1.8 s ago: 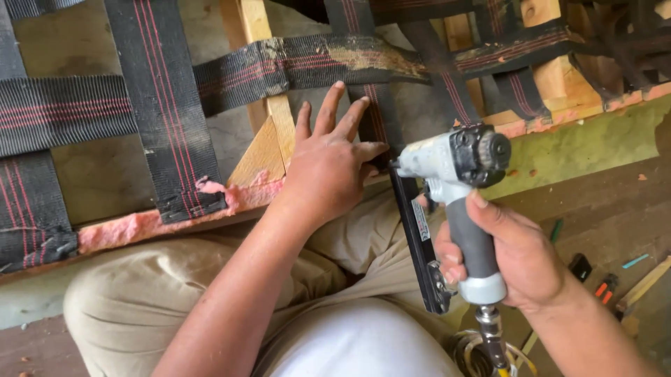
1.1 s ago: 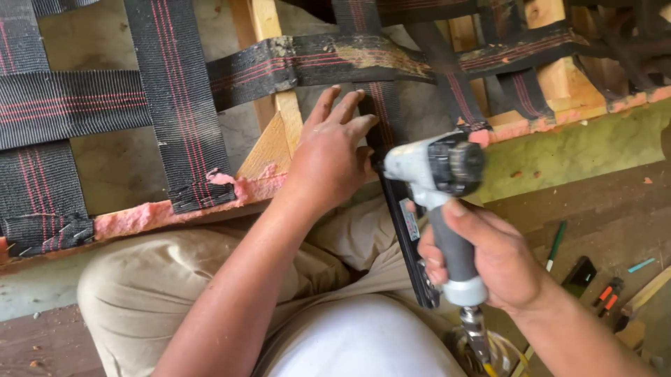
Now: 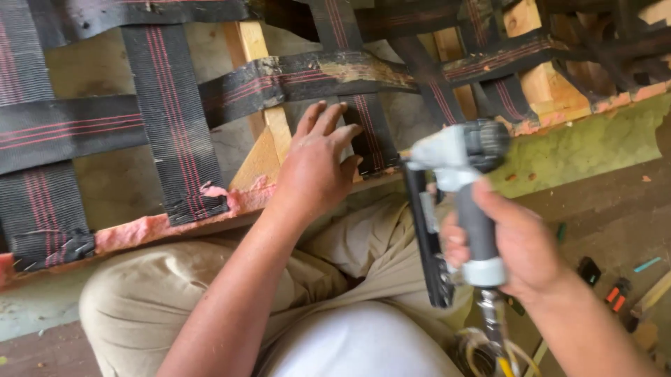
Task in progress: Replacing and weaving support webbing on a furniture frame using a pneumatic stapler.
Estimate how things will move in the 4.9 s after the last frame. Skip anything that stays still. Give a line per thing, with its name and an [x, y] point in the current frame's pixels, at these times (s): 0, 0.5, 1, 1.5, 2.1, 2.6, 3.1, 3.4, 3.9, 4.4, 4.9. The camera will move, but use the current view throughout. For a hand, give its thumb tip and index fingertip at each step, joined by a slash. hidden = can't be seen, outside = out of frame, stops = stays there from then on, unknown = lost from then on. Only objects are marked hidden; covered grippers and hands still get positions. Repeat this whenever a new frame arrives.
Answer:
grey pneumatic stapler: [461, 188] [530, 295] [556, 355] stops
large black scissors: hidden hidden [436, 263] [441, 270] [519, 154] [487, 138] [531, 213] [467, 271] [472, 267] [478, 263] [478, 263]
black red-striped webbing strap: [435, 89] [435, 89] [435, 89] [449, 94] [456, 78] [445, 77] [435, 88] [425, 97] [428, 92] [430, 95] [426, 98]
left hand: [353, 159]/[357, 124] [351, 163]/[345, 132] [412, 145]/[396, 120] [450, 118]/[446, 116] [459, 104]/[459, 103] [455, 98]/[454, 104] [444, 115]/[445, 129] [428, 134]/[431, 151] [430, 145]/[430, 167] [423, 156]/[433, 182] [425, 179]/[432, 190]
right hand: [493, 178]/[443, 194] [509, 301]/[532, 304] [468, 322]/[483, 309] [452, 304]/[448, 297] [550, 203]/[580, 175] [526, 169]/[545, 138] [509, 240]/[533, 250] [470, 296]/[480, 292] [441, 139]/[434, 168] [446, 153]/[432, 168] [442, 169]/[432, 178]

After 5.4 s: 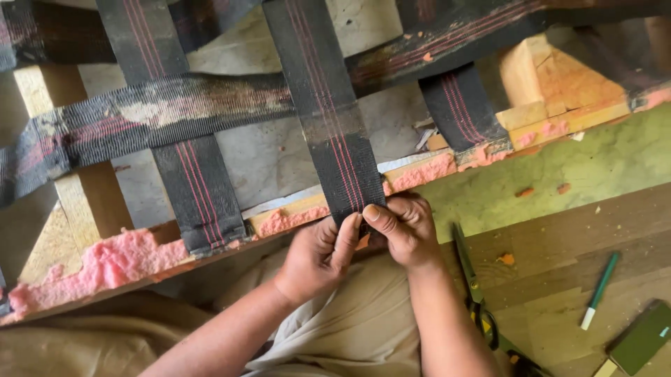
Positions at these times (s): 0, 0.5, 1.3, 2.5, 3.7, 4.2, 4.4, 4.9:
grey pneumatic stapler: outside outside outside [308, 253] [277, 299] [297, 289] [296, 289] [323, 274]
black red-striped webbing strap: [333, 131] [329, 119] [323, 126] [330, 112] [354, 105] [353, 105] [355, 106] [357, 110]
left hand: [357, 227]/[364, 234] [358, 216]/[358, 237] [352, 209]/[351, 223] [357, 204]/[351, 216] [375, 202]/[369, 210] [373, 200]/[374, 205] [376, 200]/[373, 206] [376, 202]/[371, 210]
right hand: [371, 212]/[366, 221] [386, 212]/[385, 220] [528, 373]/outside [430, 236]/[435, 256] [404, 249]/[408, 256] [425, 237]/[430, 247] [424, 239]/[424, 239] [427, 237]/[435, 227]

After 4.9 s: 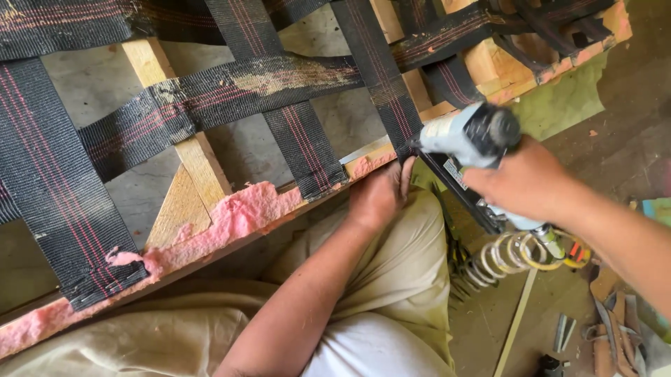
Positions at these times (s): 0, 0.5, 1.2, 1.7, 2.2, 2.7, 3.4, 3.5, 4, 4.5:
grey pneumatic stapler: [477, 155] [510, 137] [504, 132] [493, 141] [495, 133] [483, 146] [509, 154] [518, 166] [505, 161] [502, 168]
right hand: [469, 172]/[471, 166] [496, 157]/[494, 158] [492, 154]/[492, 155] [483, 164]/[485, 168] [484, 161]/[487, 167] [469, 175]/[472, 178] [487, 180]/[487, 179] [498, 186]/[496, 182] [493, 182]/[491, 184] [491, 191]/[490, 196]

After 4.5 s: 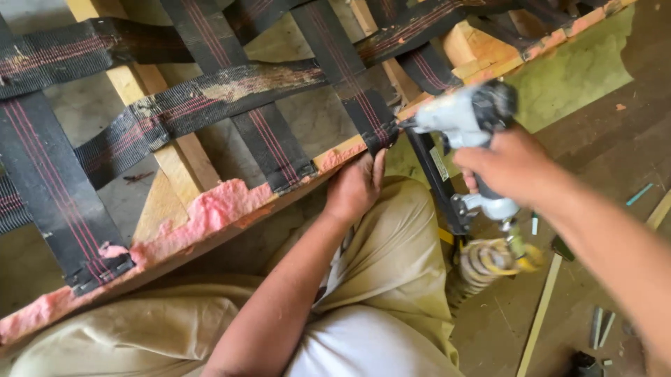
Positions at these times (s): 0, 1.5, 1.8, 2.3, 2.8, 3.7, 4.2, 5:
grey pneumatic stapler: [469, 139] [433, 131] [427, 132] [413, 143] [428, 147] hidden hidden hidden
wooden furniture frame with webbing: [285, 103] [285, 103] [285, 103] [285, 103] [285, 103] [285, 103] [232, 93] [276, 93]
black red-striped webbing strap: [359, 89] [329, 81] [328, 80] [333, 69] [346, 59] [351, 96] stops
left hand: [384, 157]/[373, 170] [347, 140]/[328, 127] [342, 138]/[317, 119] [346, 129]/[314, 112] [359, 114]/[321, 101] [61, 259]/[15, 254] outside outside
right hand: [462, 164]/[462, 170] [423, 141]/[430, 156] [417, 142]/[427, 155] [402, 151]/[408, 160] [419, 154]/[435, 168] [522, 204]/[529, 198] [422, 94]/[431, 87] [428, 76]/[448, 58]

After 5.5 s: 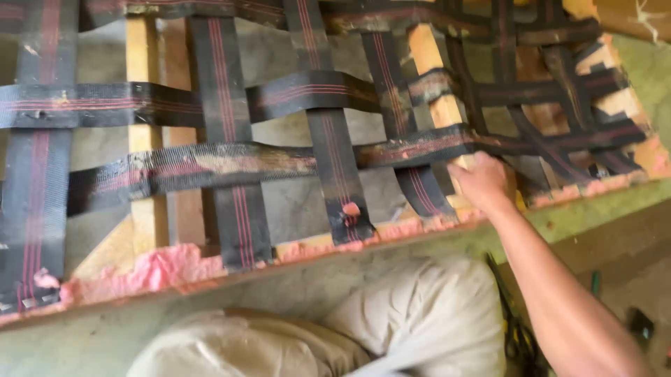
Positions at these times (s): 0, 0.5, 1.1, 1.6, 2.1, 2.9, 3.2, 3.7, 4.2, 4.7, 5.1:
large black scissors: [511, 314] hidden hidden [522, 365] [553, 348] [481, 256] [482, 251] [474, 261] [496, 269] [514, 346] [546, 371]
wooden furniture frame with webbing: [273, 136] [292, 179] stops
black red-striped webbing strap: [423, 191] [423, 191] [413, 222] [420, 216] [416, 226] [391, 226] [389, 221] [392, 216] [394, 218] [396, 209] [387, 212]
right hand: [450, 168]/[471, 165] [420, 205]/[431, 207] [475, 279]/[470, 264] outside outside/[518, 371] [509, 293]/[530, 253] [519, 272]/[534, 258] [503, 276]/[517, 265] [516, 302]/[549, 292] outside [424, 249]/[435, 279]

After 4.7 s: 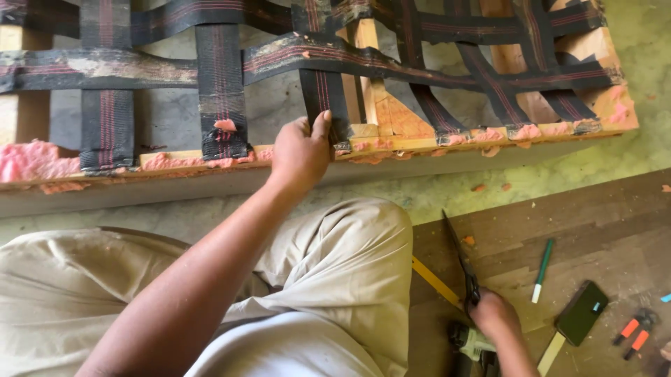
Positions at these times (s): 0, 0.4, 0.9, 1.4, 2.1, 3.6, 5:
grey pneumatic stapler: [474, 348] [474, 348] [474, 348] [474, 348] [474, 348] [524, 272] [353, 176]
large black scissors: [463, 264] [450, 230] [450, 230] [450, 230] [450, 230] [450, 230] hidden
black red-striped webbing strap: [324, 96] [314, 99] [314, 110] [323, 130] [321, 135] [358, 139] [367, 125]
left hand: [329, 113]/[330, 136] [318, 117]/[323, 147] [316, 139]/[326, 167] [325, 172]/[328, 198] [328, 183]/[334, 196] [365, 184]/[358, 197] [370, 186]/[368, 188]
right hand: [472, 301]/[476, 293] [348, 132]/[363, 168] [331, 143]/[325, 164] [341, 170]/[342, 193] [338, 174]/[336, 193] [545, 279]/[516, 278] [396, 181]/[390, 237]

